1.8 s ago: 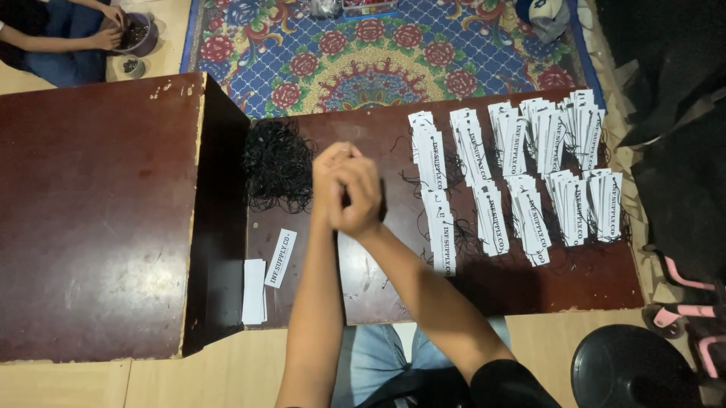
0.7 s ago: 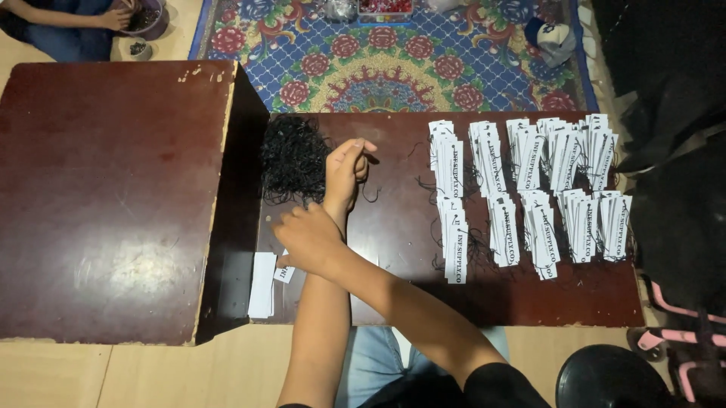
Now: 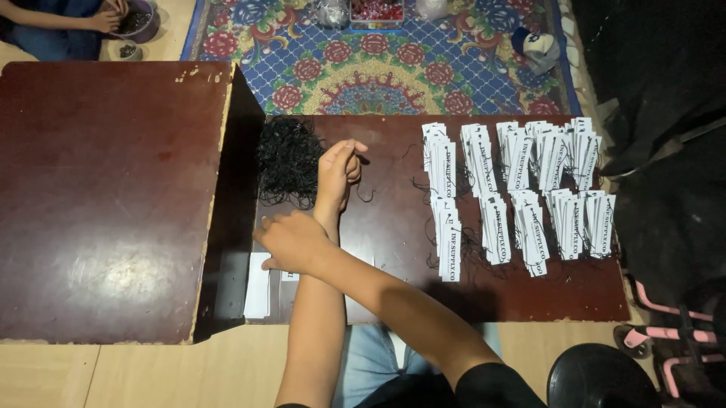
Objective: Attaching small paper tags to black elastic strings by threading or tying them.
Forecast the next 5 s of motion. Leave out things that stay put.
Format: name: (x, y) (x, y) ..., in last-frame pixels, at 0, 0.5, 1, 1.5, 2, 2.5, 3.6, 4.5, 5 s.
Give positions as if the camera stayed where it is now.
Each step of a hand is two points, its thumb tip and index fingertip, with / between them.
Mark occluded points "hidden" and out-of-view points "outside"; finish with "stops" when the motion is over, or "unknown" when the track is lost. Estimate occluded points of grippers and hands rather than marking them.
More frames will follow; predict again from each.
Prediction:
white printed paper tag: (258, 286) (258, 286) (258, 286) (266, 266) (301, 229) (383, 174) (395, 170) (395, 163) (392, 169)
left hand: (352, 143)/(365, 149) (350, 142)/(364, 147) (349, 142)/(363, 148) (345, 142)/(352, 159) (373, 155)/(373, 172) (381, 151)/(391, 149) (384, 161)/(398, 152) (384, 160)/(397, 153) (386, 155)/(394, 154)
right hand: (263, 267)/(263, 237) (267, 263)/(267, 242) (268, 261)/(271, 246) (273, 252)/(269, 241) (323, 218)/(316, 202) (393, 165)/(410, 143) (389, 161)/(392, 150) (398, 161)/(397, 163) (401, 162)/(401, 166)

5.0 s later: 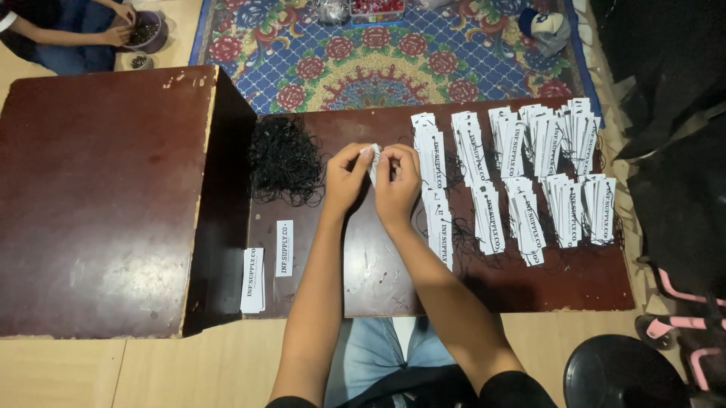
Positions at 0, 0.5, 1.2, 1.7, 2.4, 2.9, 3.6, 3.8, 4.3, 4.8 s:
white printed paper tag: (374, 163) (355, 153) (362, 163) (371, 151) (664, 157) (596, 205) (594, 210) (594, 210) hidden hidden
left hand: (370, 149)/(378, 147) (336, 137)/(341, 125) (356, 141)/(352, 128) (328, 136)/(348, 126) (342, 139)/(359, 134) (361, 146)/(370, 143) (385, 159)/(384, 157) (387, 163)/(385, 159) (337, 175)/(328, 177) (311, 188)/(323, 182)
right hand: (384, 156)/(384, 160) (375, 178)/(372, 186) (357, 173)/(363, 164) (366, 163)/(375, 157) (628, 178)/(648, 175) (572, 220)/(579, 217) (377, 200)/(379, 198) (313, 211)/(310, 209) (360, 166)/(354, 167) (347, 167)/(357, 166)

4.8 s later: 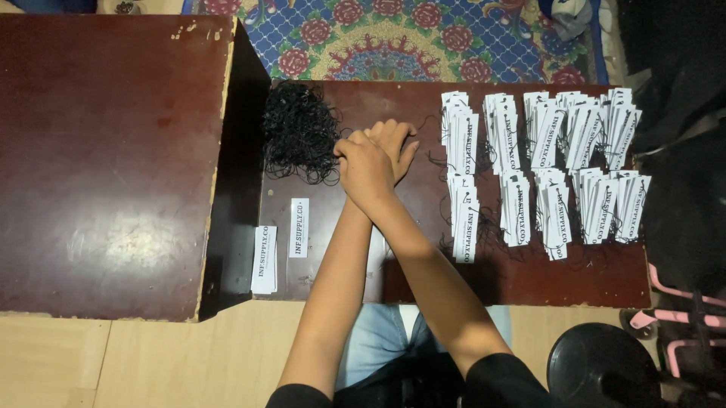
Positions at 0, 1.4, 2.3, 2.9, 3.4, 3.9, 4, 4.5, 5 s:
black elastic string: hidden hidden (327, 146) (355, 146) (367, 144) (390, 134) (385, 137) (369, 138) (378, 138)
left hand: (328, 164)/(339, 158) (328, 152)/(333, 158) (363, 153)/(353, 159) (365, 140)/(369, 150) (399, 150)/(410, 133) (356, 115)/(376, 113) (343, 110)/(361, 111) (308, 109)/(329, 105) (307, 107)/(332, 98)
right hand: (370, 145)/(381, 144) (337, 140)/(340, 136) (387, 144)/(390, 142) (373, 141)/(369, 132) (390, 142)/(385, 136) (409, 136)/(404, 131) (409, 137)/(404, 133) (412, 147)/(405, 143) (424, 154)/(419, 148)

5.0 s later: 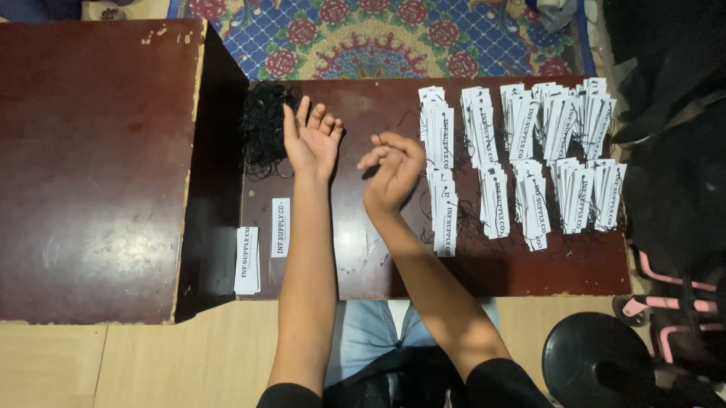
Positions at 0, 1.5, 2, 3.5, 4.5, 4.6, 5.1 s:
white printed paper tag: (246, 260) (246, 260) (246, 260) (244, 226) (248, 223) (259, 201) (361, 125)
small stack of white tags: (248, 262) (248, 262) (248, 262) (241, 232) (245, 236) stops
black elastic string: (355, 137) (336, 144) (359, 119) (356, 117) (360, 117) hidden hidden
left hand: (285, 108)/(310, 99) (338, 112)/(352, 111) (357, 119)/(371, 115) (353, 118)/(368, 114) (360, 119)/(372, 118) (363, 121)/(375, 119) (361, 125)/(363, 138)
right hand: (398, 151)/(394, 145) (339, 166)/(329, 168) (243, 281)/(243, 223) (252, 238)/(248, 211) (247, 217)/(246, 204) (266, 201)/(266, 182) (374, 139)/(363, 124)

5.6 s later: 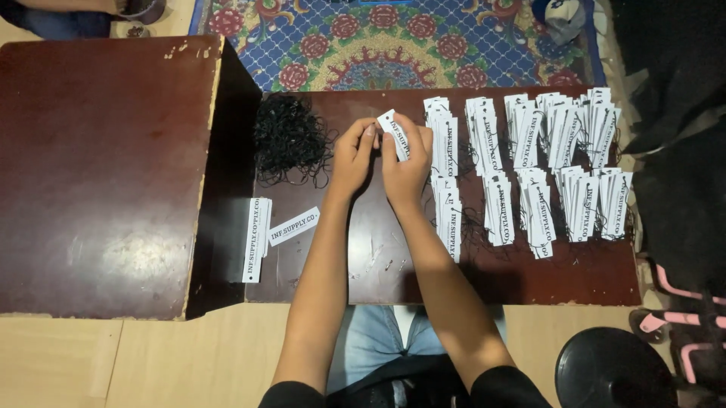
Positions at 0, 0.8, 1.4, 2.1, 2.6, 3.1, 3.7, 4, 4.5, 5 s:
white printed paper tag: (396, 136) (385, 137) (386, 137) (392, 146) (364, 132) (371, 136) (371, 137) (381, 127) (512, 111) (524, 129)
black elastic string: hidden hidden hidden hidden (365, 143) (365, 139) (369, 138) (379, 129) hidden hidden
left hand: (370, 126)/(383, 124) (369, 130)/(375, 122) (372, 130)/(384, 123) (378, 131)/(388, 136) (338, 118)/(339, 113) (354, 117)/(354, 111) (367, 121)/(366, 108) (350, 119)/(365, 107) (362, 121)/(376, 113) (361, 122)/(376, 115)
right hand: (388, 136)/(394, 118) (379, 139)/(379, 121) (380, 140)/(382, 123) (387, 138)/(388, 143) (389, 152)/(389, 156) (368, 147)/(376, 139) (368, 150)/(370, 141) (377, 140)/(381, 135) (498, 130)/(507, 128) (486, 158)/(494, 152)

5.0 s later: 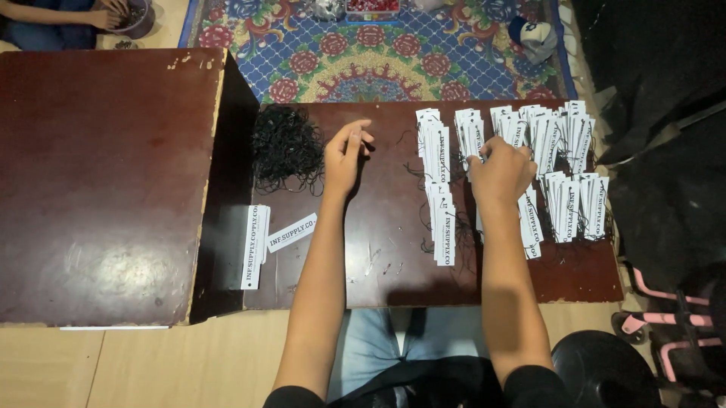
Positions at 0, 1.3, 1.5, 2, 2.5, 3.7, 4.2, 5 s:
black elastic string: hidden hidden hidden (326, 159) (344, 141) (361, 140) (358, 143) (370, 143)
left hand: (358, 129)/(371, 124) (388, 155)/(383, 155) (396, 156)/(378, 141) (356, 159)/(369, 155) (381, 157)/(381, 157) (299, 126)/(310, 107) (322, 121)/(360, 110) (314, 122)/(346, 108)
right hand: (475, 164)/(483, 158) (360, 157)/(360, 149) (339, 139)/(341, 129) (344, 157)/(350, 148) (368, 136)/(357, 134) (401, 139)/(398, 134) (382, 137)/(378, 133) (406, 143)/(400, 136)

